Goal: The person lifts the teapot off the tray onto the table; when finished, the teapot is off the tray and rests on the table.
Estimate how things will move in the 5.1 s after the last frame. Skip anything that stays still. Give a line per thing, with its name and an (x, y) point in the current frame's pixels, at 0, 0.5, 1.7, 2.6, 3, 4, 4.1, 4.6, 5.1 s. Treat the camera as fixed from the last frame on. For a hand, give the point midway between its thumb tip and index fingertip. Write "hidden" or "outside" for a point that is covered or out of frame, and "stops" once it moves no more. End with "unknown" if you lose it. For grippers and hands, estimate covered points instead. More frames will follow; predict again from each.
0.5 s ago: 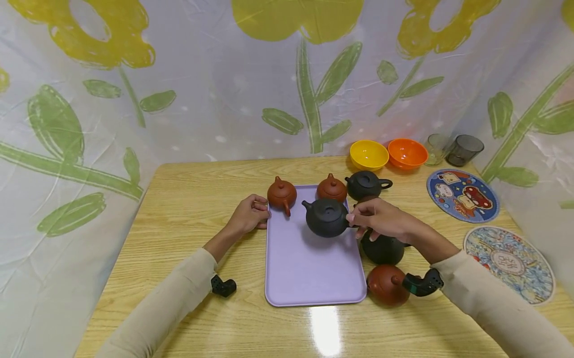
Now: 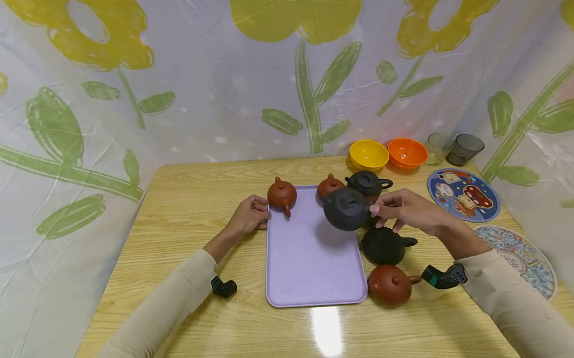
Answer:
black clay teapot: (346, 209) (374, 201) (408, 189) (410, 197) stops
right hand: (364, 213) (393, 199) (423, 190) (423, 196) (419, 194) (409, 173) (400, 172) (343, 181) (297, 195)

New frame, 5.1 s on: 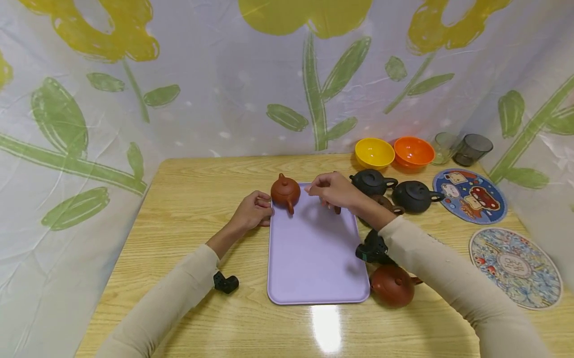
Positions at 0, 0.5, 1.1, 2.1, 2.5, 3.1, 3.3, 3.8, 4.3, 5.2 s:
small red clay teapot: (285, 192) (285, 192) (285, 192) (286, 192) (288, 194) (295, 189) (300, 189) (316, 191) (343, 200) (395, 210)
right hand: (302, 193) (284, 201) (282, 206) (284, 205) (290, 203) (301, 200) (307, 201) (327, 203) (355, 211) (411, 219)

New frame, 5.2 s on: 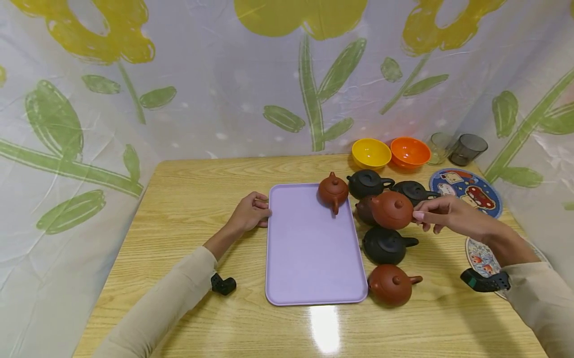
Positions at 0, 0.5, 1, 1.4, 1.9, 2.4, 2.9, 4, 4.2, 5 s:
small red clay teapot: (392, 210) (415, 217) (421, 222) (419, 226) (420, 226) (426, 222) stops
right hand: (408, 219) (429, 224) (433, 225) (432, 229) (432, 229) (440, 217) (415, 204) (330, 197) (329, 201) (330, 204)

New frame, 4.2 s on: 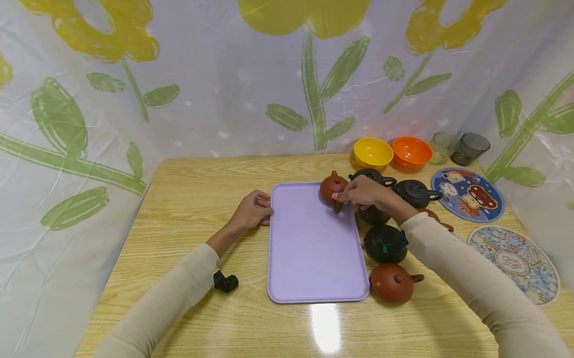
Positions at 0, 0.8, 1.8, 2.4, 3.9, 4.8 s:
right hand: (331, 200) (332, 203) (332, 203) (330, 200) (329, 197) (353, 200)

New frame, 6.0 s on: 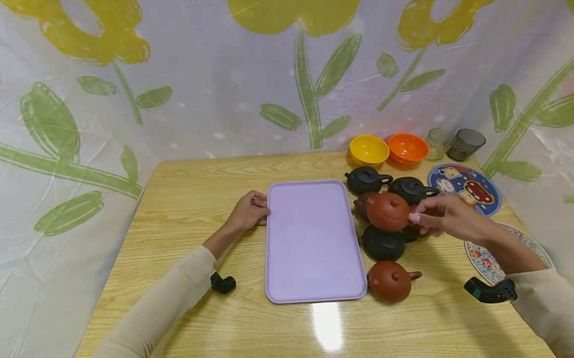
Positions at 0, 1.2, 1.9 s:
small red clay teapot: (388, 212) (444, 253) (438, 257)
right hand: (404, 220) (463, 258) (454, 259)

